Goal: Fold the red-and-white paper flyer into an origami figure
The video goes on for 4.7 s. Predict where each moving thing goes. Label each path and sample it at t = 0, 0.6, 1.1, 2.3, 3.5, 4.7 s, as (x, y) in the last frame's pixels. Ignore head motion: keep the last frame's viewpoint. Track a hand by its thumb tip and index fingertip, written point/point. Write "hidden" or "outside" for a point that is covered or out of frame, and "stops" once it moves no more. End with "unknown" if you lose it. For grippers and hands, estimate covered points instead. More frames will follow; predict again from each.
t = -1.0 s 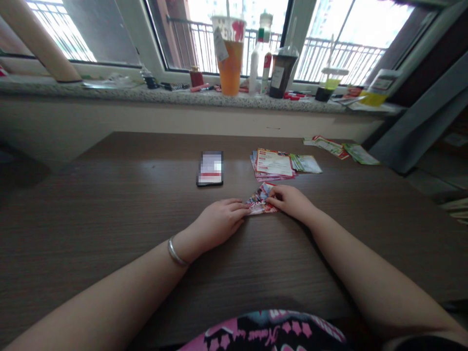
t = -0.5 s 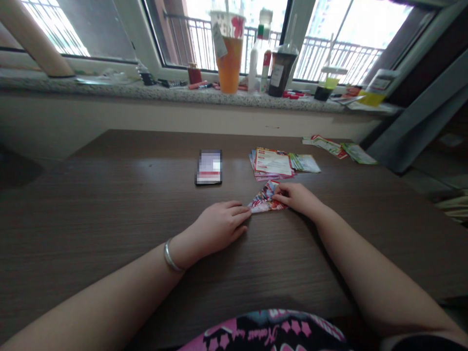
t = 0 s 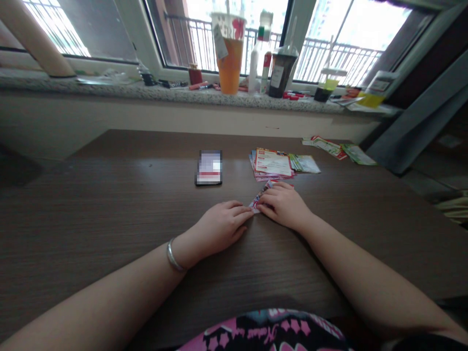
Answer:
red-and-white folded paper flyer: (260, 198) (258, 199) (258, 201) (257, 202) (251, 198) (248, 203)
left hand: (247, 226)/(256, 214) (247, 223)/(251, 216) (246, 223)/(250, 215) (237, 222)/(239, 222) (248, 223)/(248, 219) (250, 223)/(250, 219)
right hand: (258, 205)/(261, 204) (256, 206)/(262, 205) (256, 204)/(261, 204) (256, 205)/(262, 205) (255, 207)/(256, 179) (257, 200)/(259, 200)

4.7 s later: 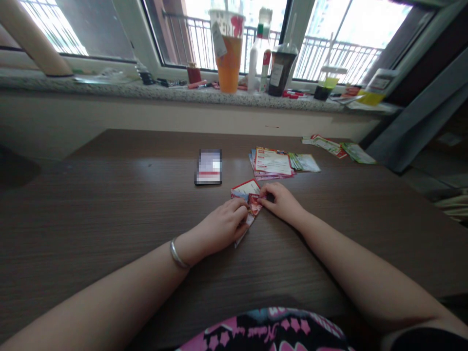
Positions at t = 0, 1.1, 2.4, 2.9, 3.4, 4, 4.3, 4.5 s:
left hand: (251, 223)/(251, 219) (250, 228)/(251, 204) stops
right hand: (258, 200)/(259, 199) (253, 209)/(252, 185) (253, 212)/(253, 185) (256, 202)/(258, 184) (259, 198)/(258, 190) (262, 192)/(262, 191) (263, 189)/(263, 189) (262, 188)/(262, 187)

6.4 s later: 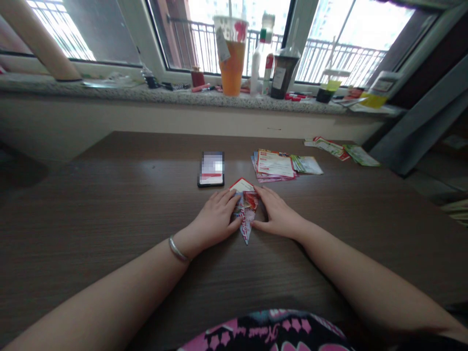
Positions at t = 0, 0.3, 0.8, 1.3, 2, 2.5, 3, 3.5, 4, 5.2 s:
left hand: (242, 217)/(241, 197) (243, 217)/(241, 197) (242, 217)/(241, 197) (243, 217)/(246, 200) (244, 219)/(245, 212) (233, 207)/(234, 197) (230, 209)/(235, 190) (233, 211)/(242, 198) (240, 220)/(252, 214) (246, 234)/(254, 221)
right hand: (251, 224)/(252, 186) (251, 223)/(253, 185) (252, 213)/(253, 185) (265, 191)/(258, 196) (261, 210)/(254, 207) (259, 218)/(251, 203) (262, 216)/(258, 208) (262, 212)/(264, 204) (262, 211)/(256, 201) (264, 208)/(260, 206)

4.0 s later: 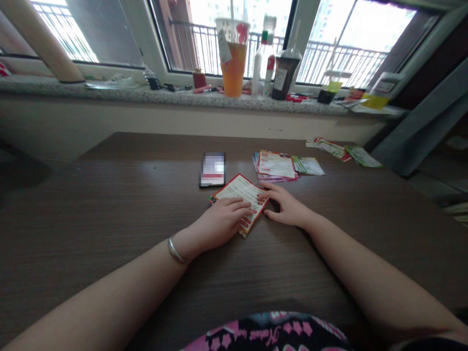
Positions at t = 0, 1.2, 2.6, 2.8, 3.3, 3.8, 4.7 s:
left hand: (243, 221)/(254, 214) (249, 235)/(257, 221) (254, 240)/(260, 225) (254, 241)/(261, 225) (251, 240)/(263, 224) stops
right hand: (265, 212)/(258, 201) (266, 208)/(263, 206) (265, 202)/(262, 202) (265, 200)/(262, 202) (266, 196)/(264, 196) (267, 196)/(265, 197) (263, 199)/(267, 198)

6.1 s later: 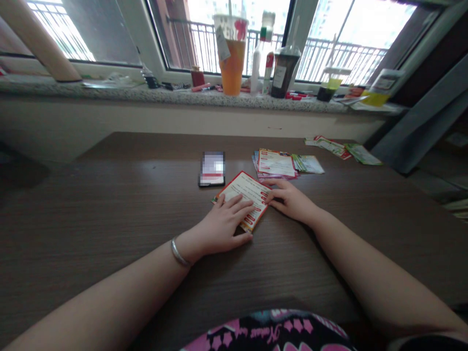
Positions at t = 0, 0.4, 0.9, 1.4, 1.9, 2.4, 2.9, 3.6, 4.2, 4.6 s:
left hand: (252, 238)/(257, 210) (254, 231)/(255, 207) (244, 207)/(247, 200) (238, 200)/(230, 180) (244, 207)/(253, 198) (246, 210)/(252, 201) (248, 212)/(251, 197) (247, 211)/(251, 205) (242, 210)/(249, 203) (242, 211)/(250, 208)
right hand: (269, 202)/(266, 205) (265, 212)/(260, 212) (261, 205)/(257, 201) (260, 207)/(257, 199) (257, 209)/(254, 204) (259, 209)/(253, 209) (261, 211)/(257, 209) (261, 210)/(258, 211) (264, 204)/(261, 206) (265, 201)/(261, 203)

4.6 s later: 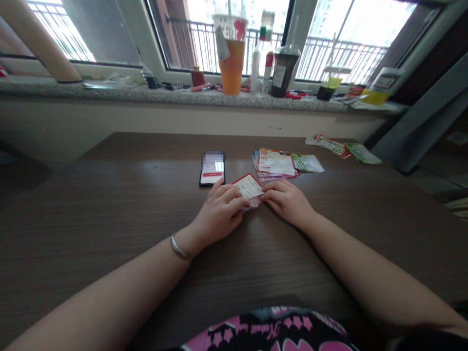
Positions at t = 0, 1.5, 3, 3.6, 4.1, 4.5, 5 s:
red-and-white folded paper flyer: (248, 190) (243, 194) (247, 195) (249, 202) (248, 206) (244, 204) (241, 198)
left hand: (242, 209)/(250, 206) (250, 232)/(260, 213) (248, 227)/(256, 202) (245, 222)/(255, 187) (247, 223)/(248, 183) (244, 214)/(242, 177) (241, 203)/(242, 185)
right hand: (264, 200)/(261, 201) (268, 191)/(265, 191) (264, 198)/(262, 196) (262, 201)/(263, 204) (261, 205)/(258, 206) (260, 203)/(262, 201) (259, 207)/(255, 204)

